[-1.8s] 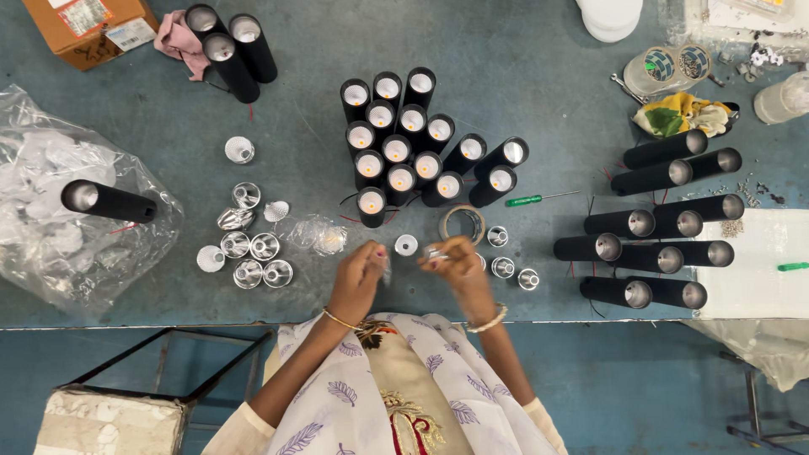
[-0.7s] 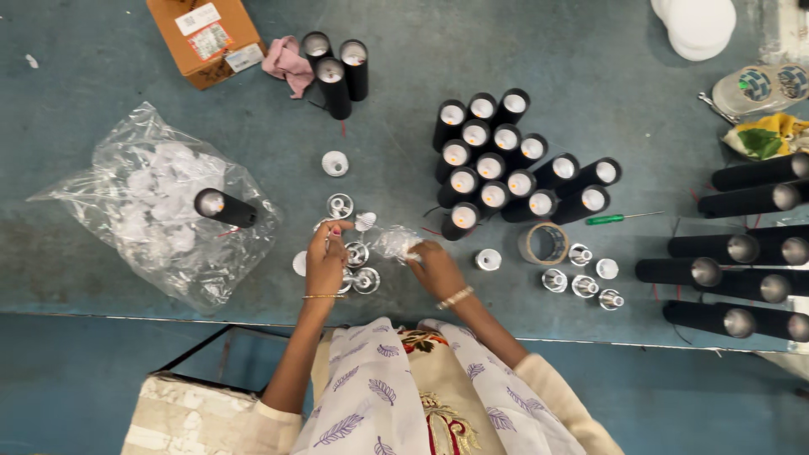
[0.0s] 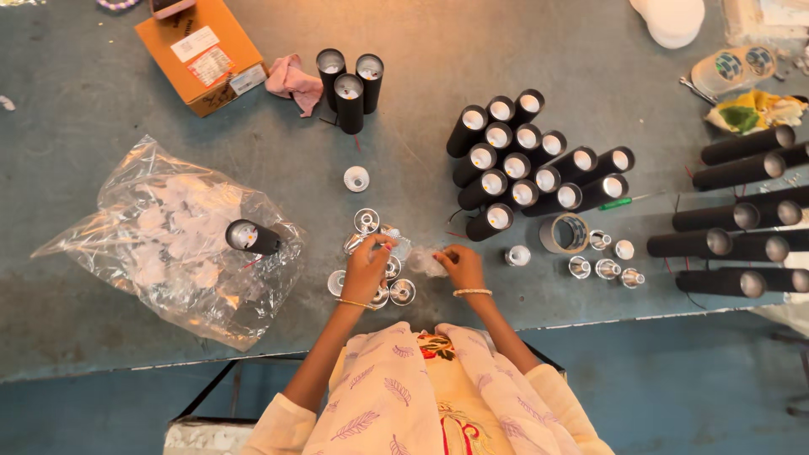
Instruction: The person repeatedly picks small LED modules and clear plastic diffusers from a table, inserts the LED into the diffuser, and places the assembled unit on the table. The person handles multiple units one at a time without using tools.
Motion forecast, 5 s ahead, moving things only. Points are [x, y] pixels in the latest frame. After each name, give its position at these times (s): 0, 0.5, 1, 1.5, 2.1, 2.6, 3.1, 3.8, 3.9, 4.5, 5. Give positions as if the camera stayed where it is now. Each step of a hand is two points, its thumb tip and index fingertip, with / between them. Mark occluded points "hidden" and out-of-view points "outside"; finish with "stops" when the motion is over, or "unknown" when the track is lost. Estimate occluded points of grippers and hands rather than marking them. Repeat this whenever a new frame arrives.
small clear plastic packet of lenses: [426, 262] [431, 269] [421, 280] [427, 270] [447, 265] [450, 266] [448, 265] [448, 264] [447, 263] [441, 266] [439, 267]
left hand: [389, 248]/[395, 246] [418, 278]/[425, 276] [409, 279]/[410, 280] [422, 266]/[421, 266] [442, 270]/[441, 271] [441, 270]/[442, 271] [440, 268]/[441, 269] [442, 271]/[442, 271] [443, 272]/[442, 271] [448, 278]/[445, 275] [428, 266]/[431, 262]
right hand: [437, 257]/[444, 257] [459, 277]/[454, 280] [453, 283]/[443, 286] [450, 266]/[438, 263] [461, 269]/[448, 271] [467, 273]/[453, 273] [462, 275]/[450, 269] [462, 274]/[451, 269] [462, 274]/[451, 270] [459, 273]/[450, 272] [453, 281]/[451, 273]

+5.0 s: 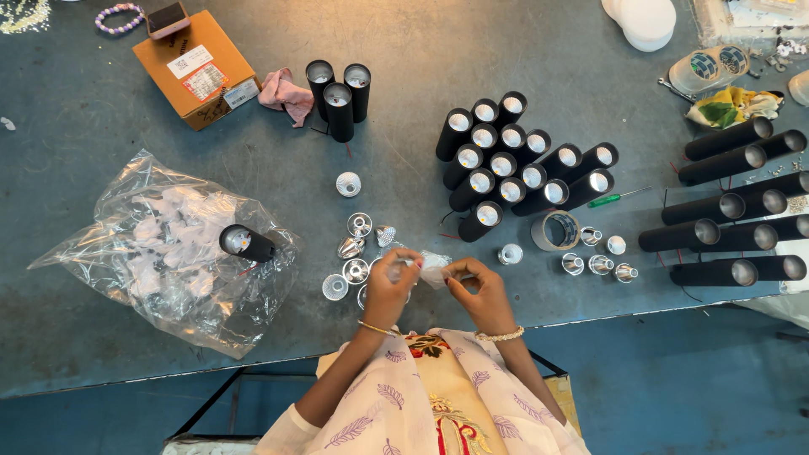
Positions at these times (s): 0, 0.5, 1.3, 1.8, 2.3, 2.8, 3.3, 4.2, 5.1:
small clear plastic packet of lenses: [432, 268] [433, 274] [443, 255] [437, 259] [429, 261] stops
clear round diffuser lens: hidden hidden hidden [478, 275] [530, 238] [503, 248] [502, 249] [507, 254] [474, 269]
silver reflector cup: [509, 254] [509, 254] [509, 254] [509, 254] [509, 254] [509, 254] [502, 250] [508, 253] [475, 270]
left hand: [422, 267]/[424, 262] [434, 287]/[432, 282] [450, 271]/[449, 267] [437, 259]/[436, 263] [474, 263]/[480, 268] [489, 248]/[488, 246] [494, 247]/[490, 242] [502, 256]/[498, 250] [467, 269]/[474, 253]
right hand: [447, 282]/[444, 273] [450, 286]/[447, 271] [465, 270]/[458, 264] [499, 283]/[488, 282] [530, 260]/[534, 256] [510, 264]/[511, 256] [510, 255]/[512, 249] [519, 257]/[515, 253] [488, 267]/[476, 258]

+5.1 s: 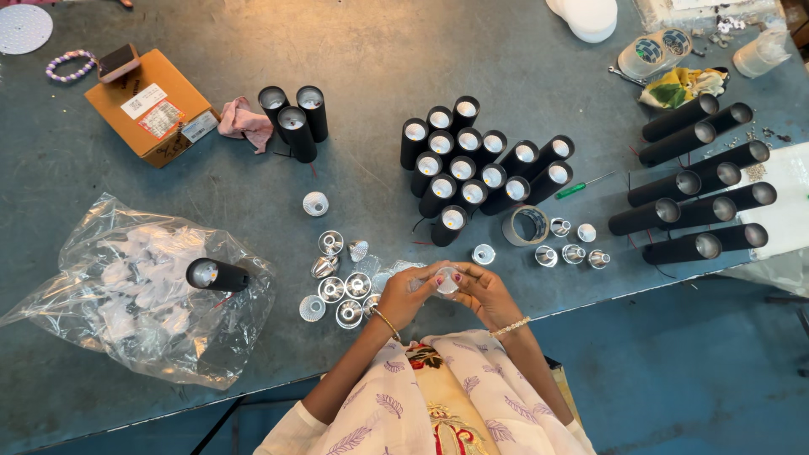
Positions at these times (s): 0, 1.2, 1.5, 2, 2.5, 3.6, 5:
clear round diffuser lens: [446, 279] [432, 290] [436, 272] [435, 295] [437, 279] [441, 299] [587, 235]
silver reflector cup: [446, 281] [431, 292] [435, 273] [434, 296] [437, 281] [442, 300] [588, 234]
left hand: [439, 281]/[445, 263] [420, 292]/[435, 272] [427, 290]/[430, 257] [428, 295]/[448, 278] [431, 282]/[445, 263] [436, 293]/[450, 281] [402, 238]/[404, 263]
right hand: [460, 276]/[448, 268] [437, 292]/[427, 274] [442, 276]/[432, 262] [437, 297]/[425, 279] [448, 281]/[429, 272] [443, 305]/[429, 287] [578, 237]/[593, 226]

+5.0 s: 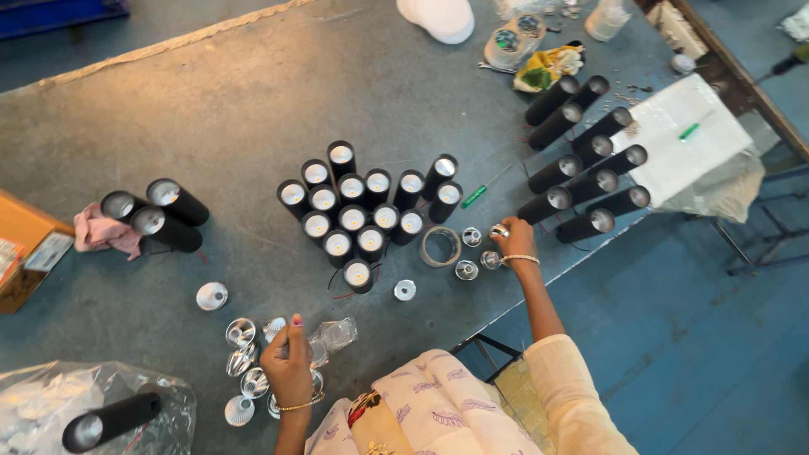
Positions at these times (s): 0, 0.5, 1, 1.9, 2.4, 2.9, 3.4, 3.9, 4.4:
small clear plastic packet of lenses: [336, 334] [336, 334] [332, 333] [295, 372] [279, 410] [274, 421] [267, 401] [267, 393] [269, 386]
left hand: [296, 319]/[306, 344] [229, 356]/[227, 368] [229, 374]/[246, 399] [285, 394]/[293, 379] [266, 432]/[276, 423] [255, 447]/[266, 439] [261, 440]/[274, 426] [240, 429]/[259, 418] [256, 423]/[266, 408]
right hand: [493, 237]/[503, 222] [440, 291]/[437, 290] [339, 339]/[338, 318] [312, 370]/[307, 371] [298, 407]/[295, 412] [294, 438]/[283, 434] [285, 407]/[285, 404] [286, 398]/[285, 396] [284, 395]/[284, 392]

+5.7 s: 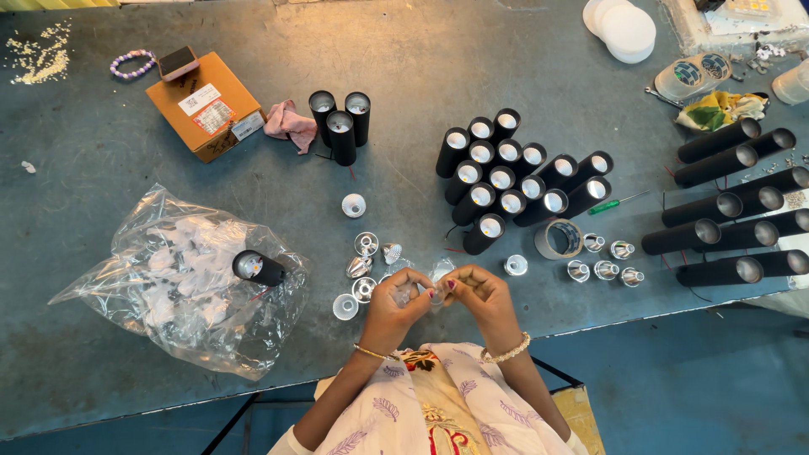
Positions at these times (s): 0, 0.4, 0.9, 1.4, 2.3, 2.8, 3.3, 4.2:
clear round diffuser lens: hidden hidden hidden [442, 293] [518, 256] stops
left hand: [431, 294]/[431, 291] [429, 292]/[430, 289] [421, 282]/[421, 280] [409, 271]/[409, 270] [463, 259]/[460, 271] [502, 260]/[502, 259] [507, 261]/[503, 254] [511, 261]/[513, 250]
right hand: [454, 283]/[444, 282] [455, 282]/[444, 282] [454, 288]/[449, 289] [468, 290]/[466, 294] [527, 269]/[529, 264] [531, 273]/[538, 260] [524, 269]/[524, 261] [530, 269]/[529, 266]

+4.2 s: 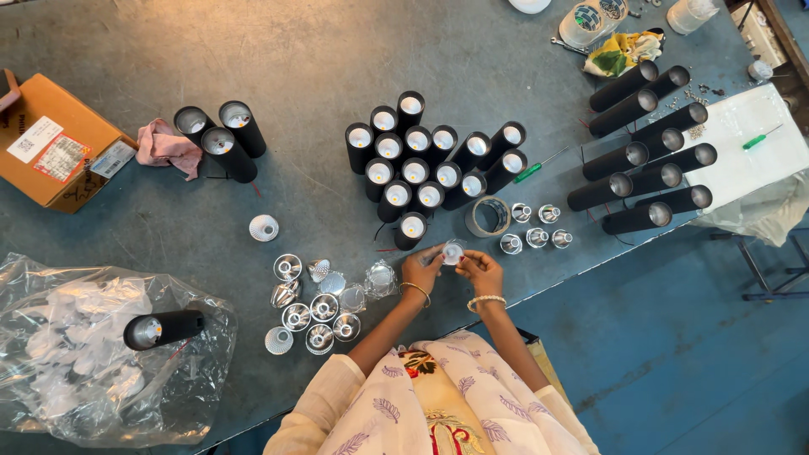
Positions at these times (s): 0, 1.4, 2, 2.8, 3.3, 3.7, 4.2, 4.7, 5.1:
clear round diffuser lens: [453, 252] [366, 303] [351, 321] [352, 337] [354, 345] [358, 323] [357, 341] [377, 330] [399, 319]
silver reflector cup: [453, 253] [366, 304] [351, 323] [352, 339] [354, 347] [358, 325] [357, 343] [377, 332] [399, 320]
left hand: [444, 256]/[444, 242] [359, 305]/[369, 285] [344, 328]/[356, 304] [340, 349]/[356, 315] [344, 359]/[366, 326] [347, 349]/[357, 311] [345, 352]/[364, 324] [366, 332]/[379, 317] [394, 316]/[404, 303]
right hand: [465, 257]/[464, 253] [380, 298]/[358, 294] [359, 320]/[346, 304] [356, 338]/[339, 323] [360, 347]/[340, 329] [364, 322]/[349, 307] [361, 345]/[345, 324] [375, 338]/[361, 328] [398, 324]/[384, 306]

